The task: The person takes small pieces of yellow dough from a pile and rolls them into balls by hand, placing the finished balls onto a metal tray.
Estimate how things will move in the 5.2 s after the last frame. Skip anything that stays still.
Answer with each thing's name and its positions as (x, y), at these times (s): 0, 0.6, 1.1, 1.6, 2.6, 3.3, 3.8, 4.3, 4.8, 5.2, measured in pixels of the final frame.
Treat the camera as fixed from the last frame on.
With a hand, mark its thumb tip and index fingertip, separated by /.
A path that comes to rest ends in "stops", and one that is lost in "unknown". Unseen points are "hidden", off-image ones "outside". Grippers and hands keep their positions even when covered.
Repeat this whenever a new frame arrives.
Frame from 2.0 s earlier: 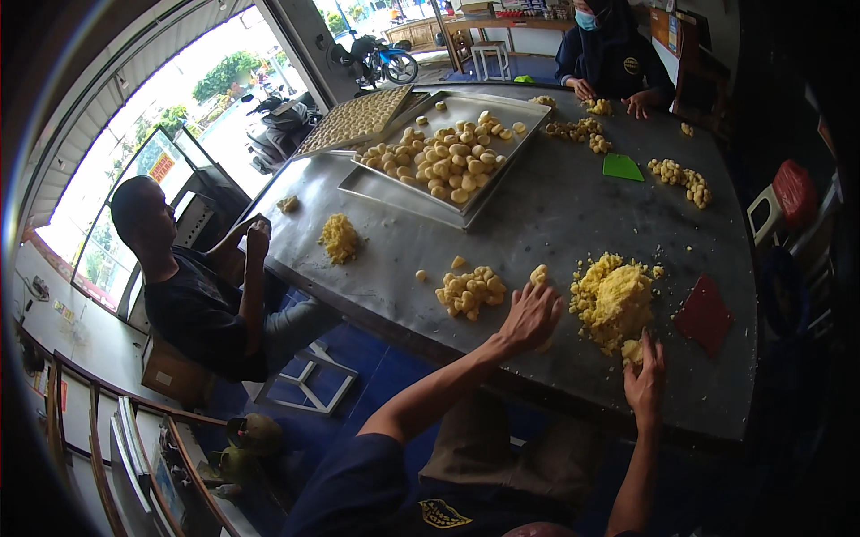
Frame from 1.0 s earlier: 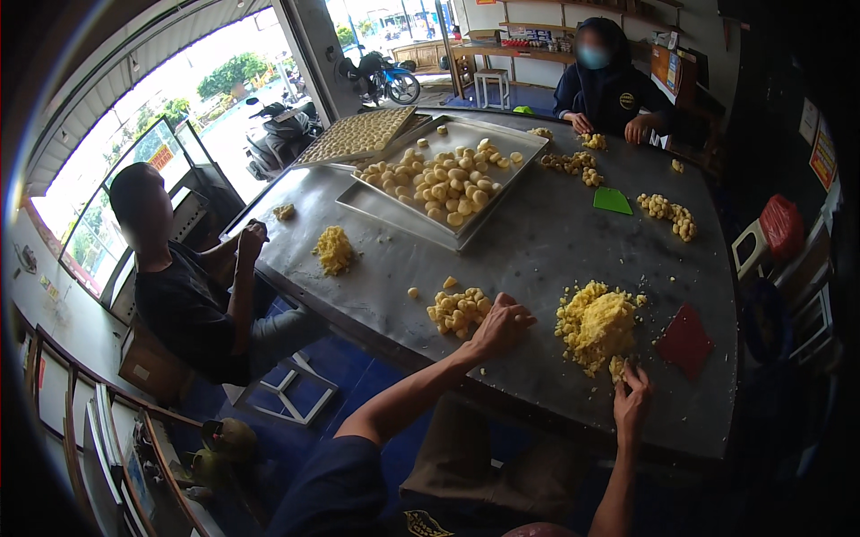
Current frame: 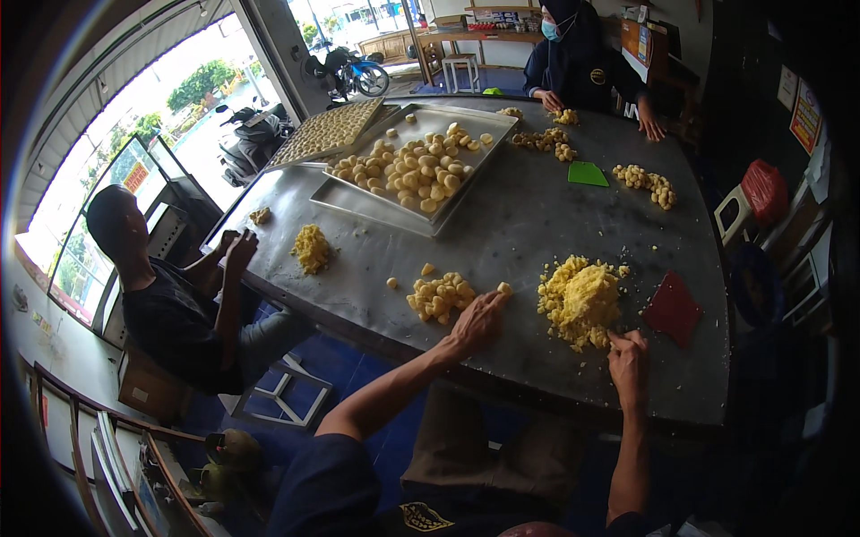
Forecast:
round yellow dough piece: hidden hidden hidden hidden (486, 325) (453, 320) (453, 319) stops
clump of crumbly yellow filling: (615, 358) (616, 361) (622, 353) (618, 361) (611, 368) (578, 358) (564, 359) (556, 358) (509, 348) (488, 361)
left hand: (498, 312)/(508, 298) (530, 312)/(525, 294) (539, 311)/(536, 288) (529, 314)/(527, 302) (487, 318)/(486, 311) (452, 311)/(455, 306) (446, 310)/(450, 305) (452, 311)/(451, 302) (440, 307)/(440, 299) (444, 310)/(444, 304)
right hand: (619, 351)/(618, 332) (624, 362)/(627, 337) (626, 356)/(633, 334) (622, 363)/(626, 340) (617, 384)/(613, 361) (585, 379)/(573, 357) (568, 373)/(557, 352) (562, 376)/(549, 352) (518, 363)/(504, 352) (503, 377)/(489, 361)

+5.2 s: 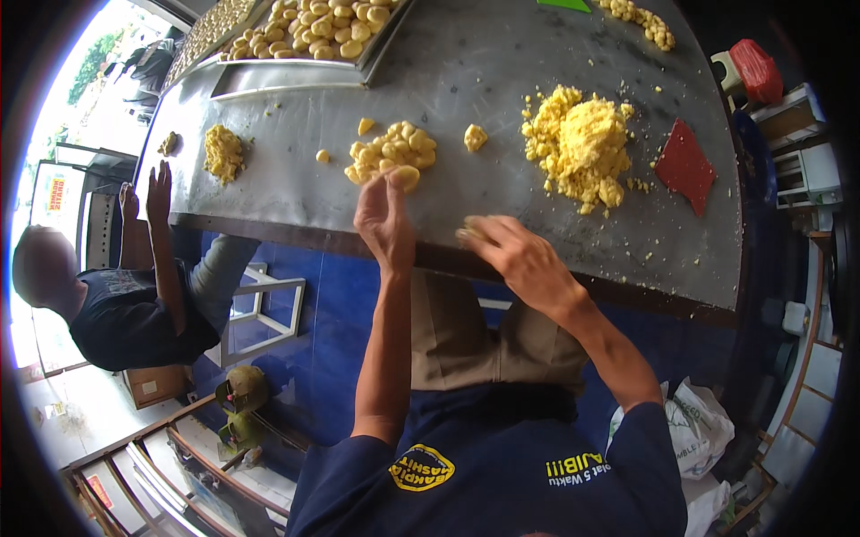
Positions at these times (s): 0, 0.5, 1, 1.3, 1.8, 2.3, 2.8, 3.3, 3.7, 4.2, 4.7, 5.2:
round yellow dough piece: (404, 177) (551, 208) (535, 202) (531, 206) (511, 141) (487, 79) (460, 24) stops
clump of crumbly yellow filling: (469, 234) (563, 212) hidden hidden hidden hidden hidden hidden hidden hidden hidden hidden
clump of crumbly yellow filling: hidden hidden hidden hidden hidden (594, 198) (602, 202) (596, 201) (613, 207) (608, 202) (603, 197) (620, 200)
left hand: (396, 178)/(394, 169) (551, 196)/(550, 192) (537, 218)/(535, 201) (539, 221)/(540, 201) (549, 196)/(538, 201) (510, 202)/(509, 195) (490, 153)/(480, 149) (457, 190)/(457, 168) (466, 144)/(473, 135) (472, 133)/(468, 128) (473, 211)/(477, 189) (520, 170)/(509, 138)
right hand: (493, 252)/(471, 234) (565, 222)/(565, 194) (541, 223)/(536, 207) (539, 220)/(534, 199) (601, 194)/(605, 168) (598, 215)/(599, 192) (608, 223)/(608, 210) (595, 219)/(598, 194) (611, 217)/(615, 194) (609, 199)/(608, 176) (607, 209)/(608, 187) (623, 217)/(627, 187)

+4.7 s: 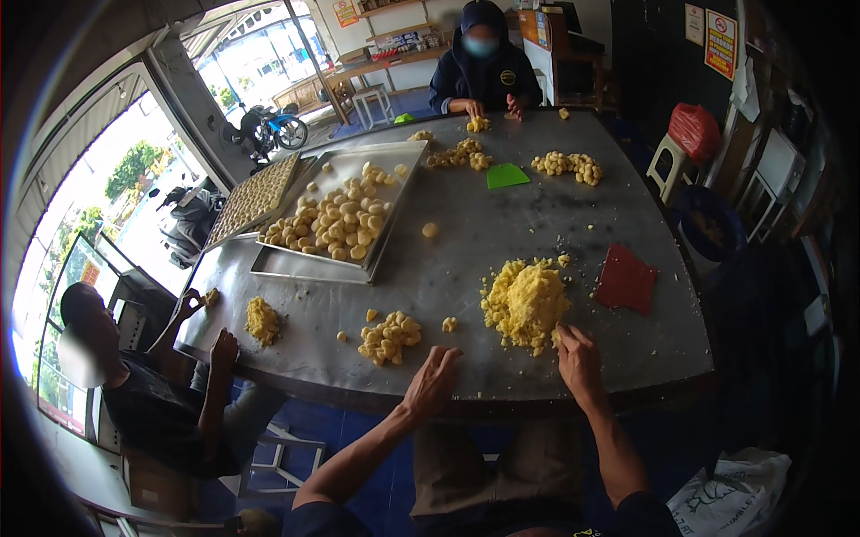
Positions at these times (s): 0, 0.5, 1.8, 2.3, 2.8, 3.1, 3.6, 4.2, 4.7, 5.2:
round yellow dough piece: hidden hidden (493, 348) (504, 358) (515, 367) hidden hidden hidden (467, 358) (403, 293)
clump of crumbly yellow filling: (556, 336) (575, 333) (557, 343) (510, 357) hidden hidden hidden hidden hidden hidden
left hand: (455, 371)/(455, 355) (487, 334)/(475, 312) (486, 344)/(485, 339) (511, 365)/(504, 350) (519, 377)/(514, 364) (508, 354)/(507, 360) (486, 343)/(491, 342) (482, 353)/(480, 344) (470, 309)/(467, 309) (407, 324)/(400, 300)
right hand: (562, 344)/(558, 327) (580, 345)/(577, 321) (558, 358)/(555, 335) (511, 367)/(507, 355) (510, 368)/(511, 341) (543, 346)/(549, 321) (542, 333)/(536, 327) (526, 333)/(537, 323) (537, 333)/(539, 320) (545, 343)/(540, 321)

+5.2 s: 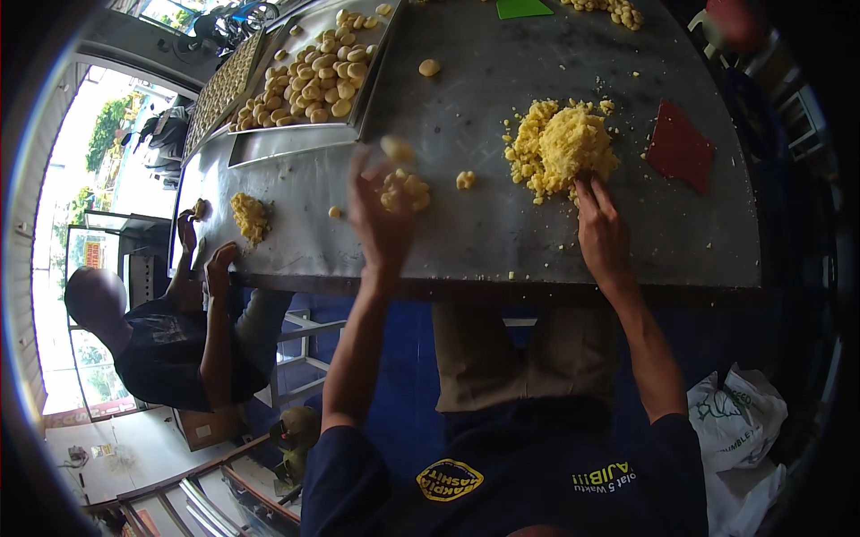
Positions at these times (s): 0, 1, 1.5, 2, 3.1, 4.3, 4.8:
small yellow dough lump: (465, 180) hidden hidden hidden hidden (518, 227) (507, 231)
clump of crumbly yellow filling: hidden (594, 204) (596, 205) (616, 209) (533, 219) hidden hidden
clump of crumbly yellow filling: hidden hidden hidden hidden hidden (603, 159) (595, 197)
left hand: (407, 188)/(393, 159) (493, 176)/(476, 167) (502, 188)/(485, 163) (480, 195)/(463, 182) (535, 221)/(529, 210) (534, 225)/(533, 227) (505, 219)/(516, 231)
right hand: (584, 207)/(579, 179) (602, 218)/(600, 195) (608, 220)/(602, 195) (626, 226)/(616, 190) (543, 237)/(532, 216) (588, 167)/(601, 121) (596, 214)/(592, 198)

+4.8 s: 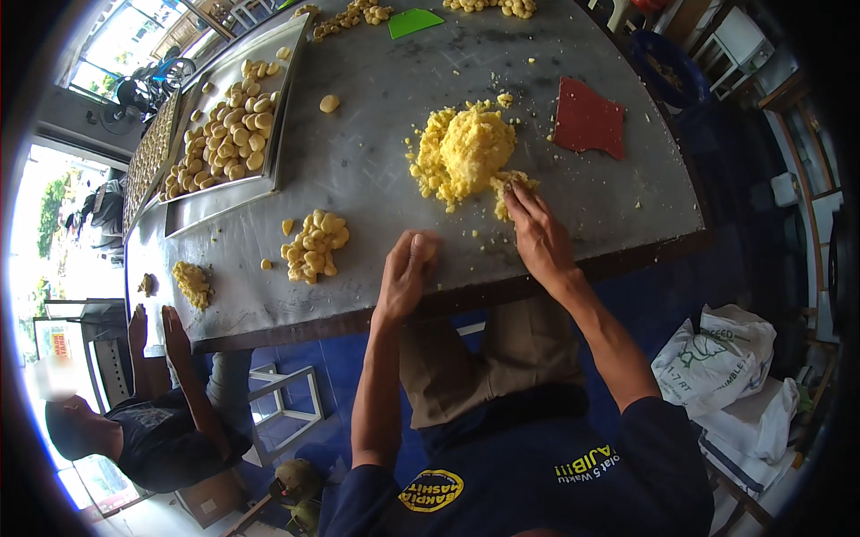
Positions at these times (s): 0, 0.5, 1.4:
left hand: (424, 234)/(438, 243) (403, 234)/(403, 239) (300, 230)/(299, 220)
right hand: (515, 207)/(508, 193) (518, 218)/(510, 203) (515, 197)/(508, 169)

